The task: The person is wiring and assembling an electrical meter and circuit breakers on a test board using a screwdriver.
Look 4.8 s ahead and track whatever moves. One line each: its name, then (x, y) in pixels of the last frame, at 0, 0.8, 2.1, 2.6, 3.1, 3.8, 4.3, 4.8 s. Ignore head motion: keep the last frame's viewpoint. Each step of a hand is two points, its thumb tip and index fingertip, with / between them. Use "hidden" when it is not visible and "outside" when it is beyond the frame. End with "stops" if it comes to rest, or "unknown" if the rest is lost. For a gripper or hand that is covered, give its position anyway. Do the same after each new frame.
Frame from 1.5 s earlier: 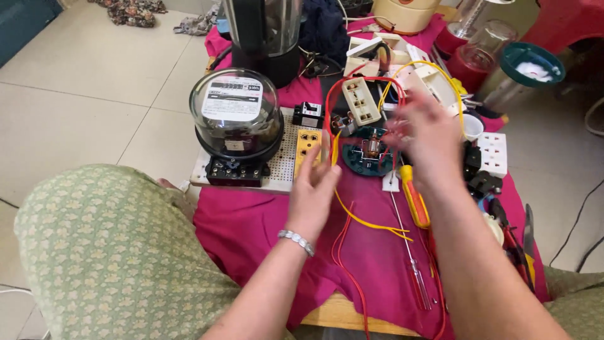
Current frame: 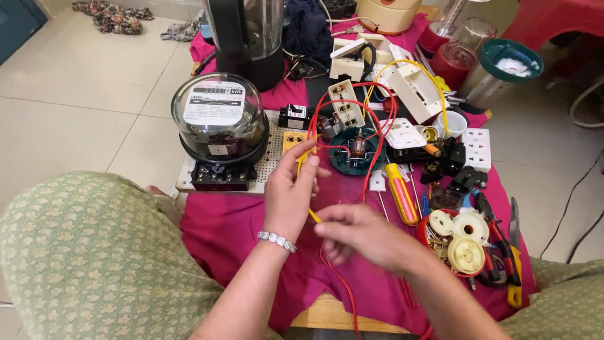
doubled yellow wire: (311, 210) (332, 122) (326, 131) (339, 135) (337, 156) (337, 146) stops
looped red wire bunch: (366, 94) (366, 94) (355, 78) (353, 66) (314, 125) (335, 121) stops
curved yellow wire: (420, 66) (420, 66) (420, 66) (420, 66) (420, 66) (416, 65) (413, 26) (278, 117)
left hand: (314, 159)/(315, 143) (343, 200)/(344, 175) (329, 188)/(328, 163) (330, 186)/(331, 165) (326, 184)/(328, 170) (343, 173)/(337, 156) (337, 187)/(329, 154) (328, 197)/(317, 168)
right hand: (320, 226)/(312, 228) (340, 170)/(338, 142) (380, 79)/(384, 70) (378, 45)/(376, 27) (338, 147)/(331, 131) (441, 132)/(435, 127) (451, 60)/(461, 32) (297, 176)/(292, 157)

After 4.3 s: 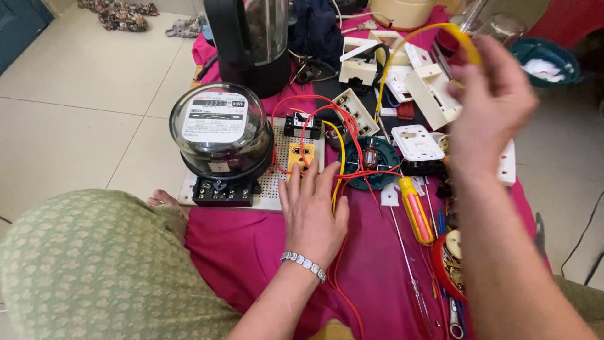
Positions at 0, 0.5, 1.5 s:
curved yellow wire: (429, 27) (280, 128) (289, 138)
long red wire pair: (342, 293) (342, 293) outside
left hand: (342, 202)/(335, 166) (333, 211)/(321, 179) (347, 252)/(344, 250)
right hand: (472, 66)/(485, 36) (299, 192)/(294, 170) (360, 310)/(366, 298)

